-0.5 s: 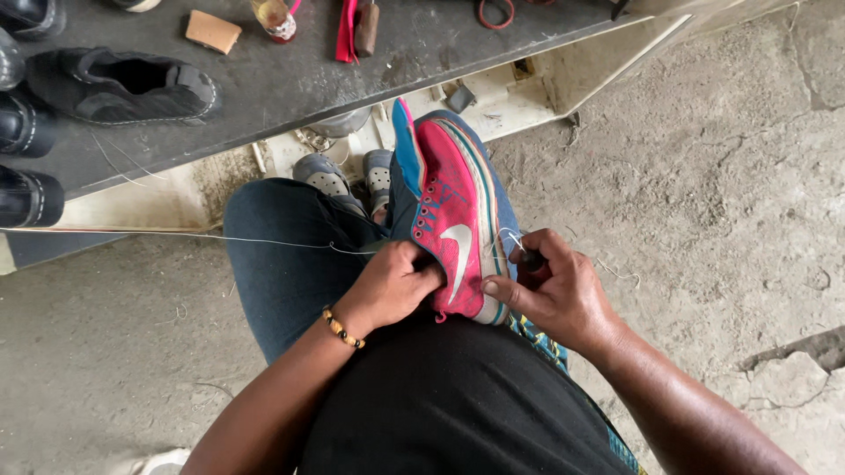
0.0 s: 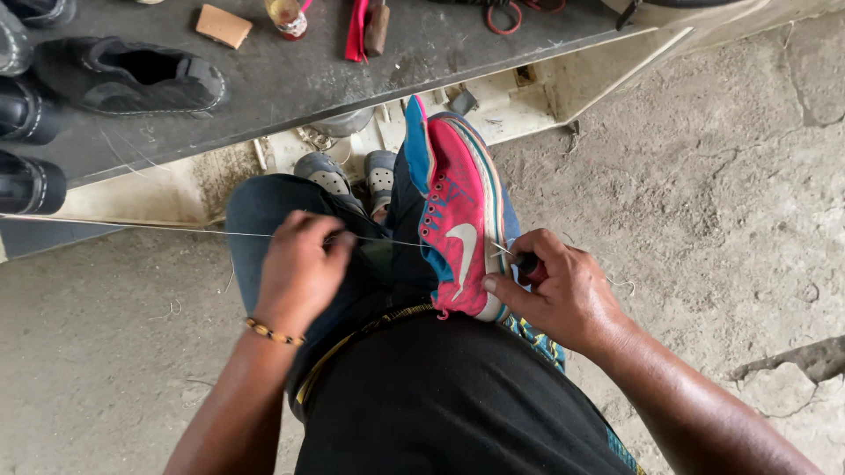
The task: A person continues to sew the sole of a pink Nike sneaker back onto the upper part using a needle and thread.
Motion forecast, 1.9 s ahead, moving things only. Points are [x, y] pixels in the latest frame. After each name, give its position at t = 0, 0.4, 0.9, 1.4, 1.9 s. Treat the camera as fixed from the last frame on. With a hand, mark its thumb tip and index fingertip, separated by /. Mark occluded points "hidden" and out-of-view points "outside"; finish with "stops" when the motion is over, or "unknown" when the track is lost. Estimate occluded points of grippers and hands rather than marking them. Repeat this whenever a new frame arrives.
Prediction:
left hand: [349, 245]/[342, 237] [463, 291]/[452, 250] [467, 295]/[426, 277] [467, 294]/[434, 278] [464, 295]/[416, 289]
right hand: [498, 288]/[519, 262] [496, 278]/[509, 257] [522, 265]/[516, 249] [530, 272]/[524, 258] unknown

